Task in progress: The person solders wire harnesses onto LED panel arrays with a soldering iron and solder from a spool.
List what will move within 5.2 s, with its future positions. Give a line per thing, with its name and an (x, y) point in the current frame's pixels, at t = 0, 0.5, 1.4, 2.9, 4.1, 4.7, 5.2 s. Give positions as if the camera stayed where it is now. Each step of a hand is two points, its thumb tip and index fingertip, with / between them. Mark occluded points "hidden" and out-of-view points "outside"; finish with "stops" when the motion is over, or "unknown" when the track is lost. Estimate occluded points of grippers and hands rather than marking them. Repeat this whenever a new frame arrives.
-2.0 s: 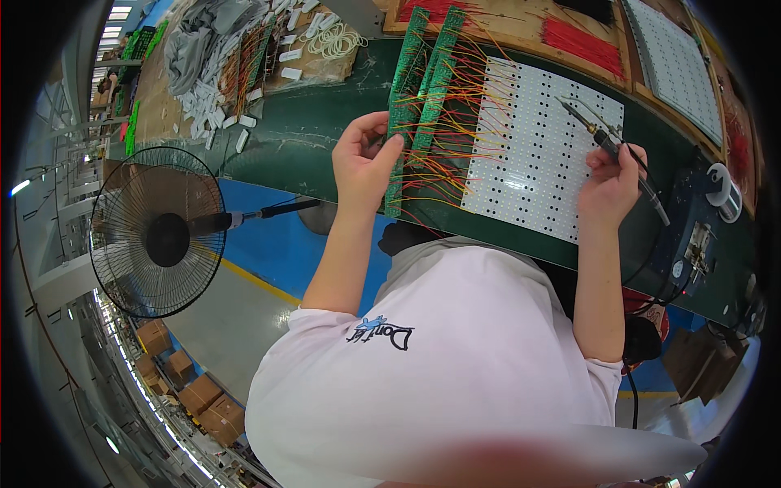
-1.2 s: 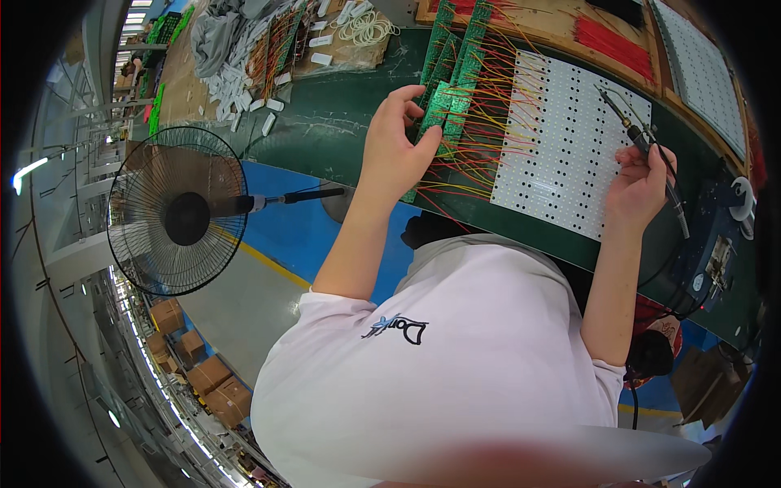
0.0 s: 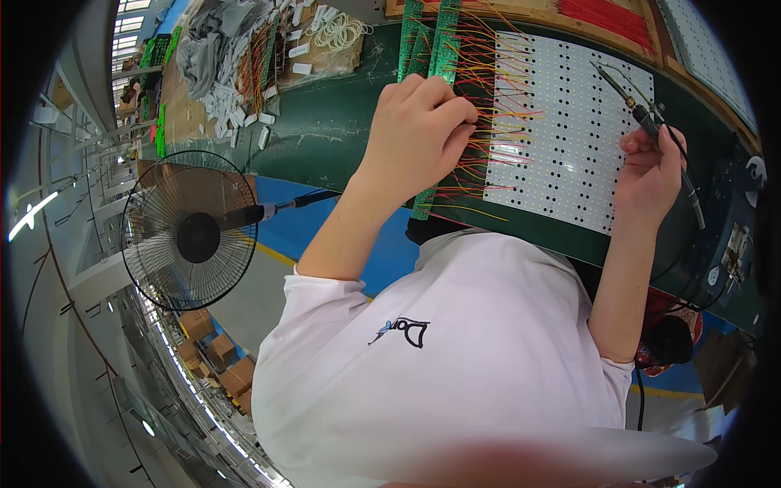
soldering iron with solder feed tube: (644, 120) (644, 120) (647, 122) (650, 122) (651, 120) (630, 172) (602, 175)
green circuit board strip with wires: (442, 73) (445, 52) (443, 104) (441, 67) (418, 209) stops
left hand: (464, 129)/(468, 112) (486, 120)/(495, 101) (454, 119)/(447, 103) (480, 130)/(497, 124) (496, 127)/(505, 121) (501, 149)/(507, 142) (503, 151)/(507, 143)
right hand: (663, 131)/(655, 128) (661, 134)/(658, 131) (665, 135)/(659, 131) (671, 140)/(662, 130) (672, 139)/(661, 130) (650, 171)/(658, 174) (610, 178)/(628, 182)

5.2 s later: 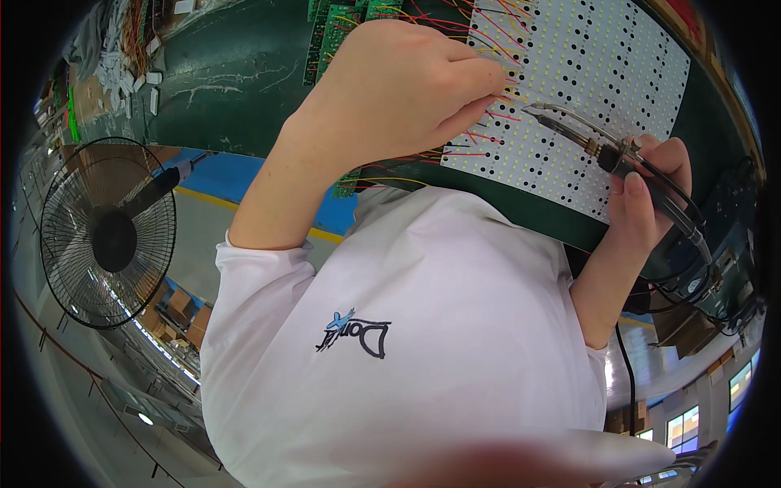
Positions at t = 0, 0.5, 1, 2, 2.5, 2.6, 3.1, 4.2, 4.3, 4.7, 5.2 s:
soldering iron with solder feed tube: (614, 161) (602, 157) (602, 155) (611, 177) (599, 169) (602, 170) (595, 164) (653, 160) (655, 163) (662, 166) (669, 163)
green circuit board strip with wires: (382, 12) (382, 12) (382, 12) (382, 12) (382, 12) (382, 12) (382, 12) (383, 30) (384, 30) (386, 53) (380, 48)
left hand: (476, 97)/(486, 88) (485, 95)/(493, 86) (486, 98)/(484, 84) (493, 103)/(479, 84) (495, 100)/(484, 82) (500, 100)/(489, 82) (495, 98)/(480, 82) (398, 88)/(399, 73) (397, 90)/(397, 78) (390, 84)/(393, 78) (394, 78)/(392, 75)
right hand: (628, 176)/(642, 177) (617, 173)/(635, 175) (614, 171)/(636, 175) (631, 196)/(642, 193) (617, 187)/(633, 186) (621, 186)/(635, 185) (609, 181)/(628, 181) (676, 193)/(679, 199) (677, 194)/(682, 201) (679, 193)/(684, 196) (688, 196)/(686, 190)

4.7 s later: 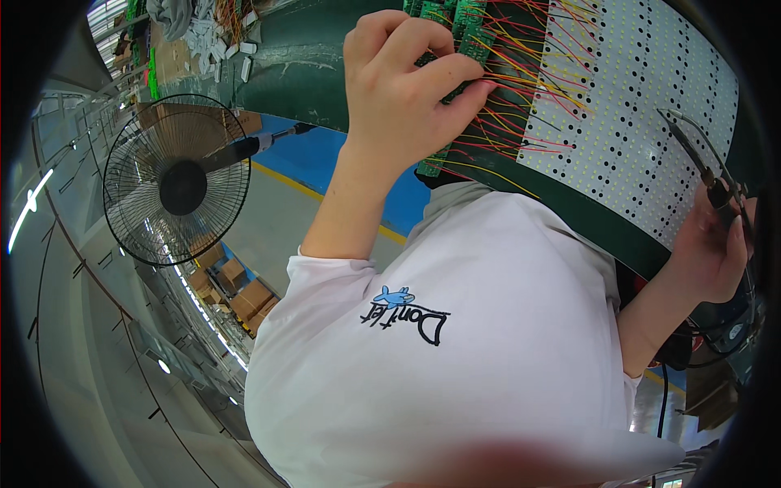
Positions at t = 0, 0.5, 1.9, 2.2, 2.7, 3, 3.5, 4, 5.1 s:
soldering iron with solder feed tube: (719, 194) (724, 189) (728, 182) (726, 178) (684, 192) (670, 193) (664, 191) (656, 185) (655, 184)
left hand: (474, 80)/(477, 73) (478, 74)/(476, 69) (474, 74)/(466, 82) (482, 104)/(494, 106) (493, 108)/(527, 108) (510, 102)/(546, 101) stops
right hand: (732, 224)/(736, 228) (739, 225)/(738, 219) (744, 221)/(739, 200) (743, 217)/(738, 192) (705, 207)/(707, 203) (684, 209)/(693, 208) (680, 209)/(692, 211) (668, 202)/(686, 207) (667, 202)/(685, 207)

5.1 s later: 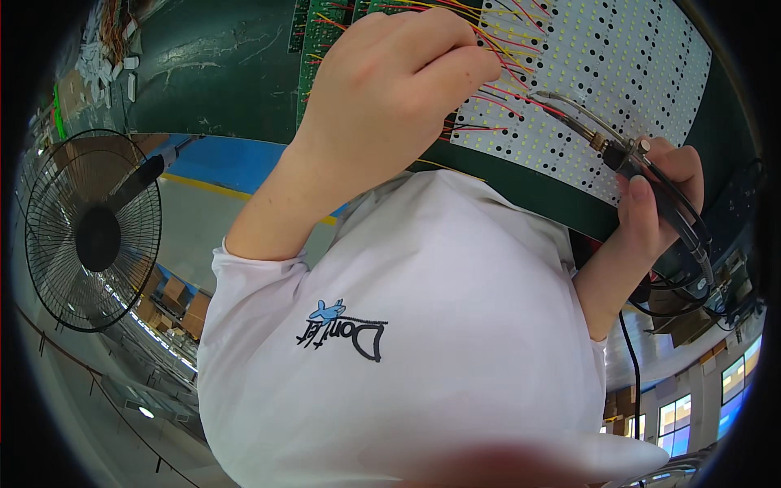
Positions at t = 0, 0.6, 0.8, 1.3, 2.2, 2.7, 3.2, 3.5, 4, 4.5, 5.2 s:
soldering iron with solder feed tube: (619, 156) (619, 156) (619, 156) (641, 163) (629, 161) (616, 163) (616, 162) (633, 165) (627, 160) stops
left hand: (440, 71)/(494, 67) (438, 72)/(493, 68) (438, 71)/(492, 67) (468, 90)/(509, 82) (506, 110)/(504, 95) (506, 104)/(518, 95) (510, 104)/(508, 91) (512, 104)/(510, 90) (512, 103)/(523, 92) (439, 80)/(453, 67) (503, 90)/(514, 80)
right hand: (637, 180)/(652, 179) (637, 179)/(653, 176) (638, 179)/(653, 177) (669, 191)/(671, 181) (653, 185)/(661, 183) (636, 185)/(653, 187) (633, 184)/(653, 186) (654, 185)/(664, 185) (652, 186)/(658, 181) stops

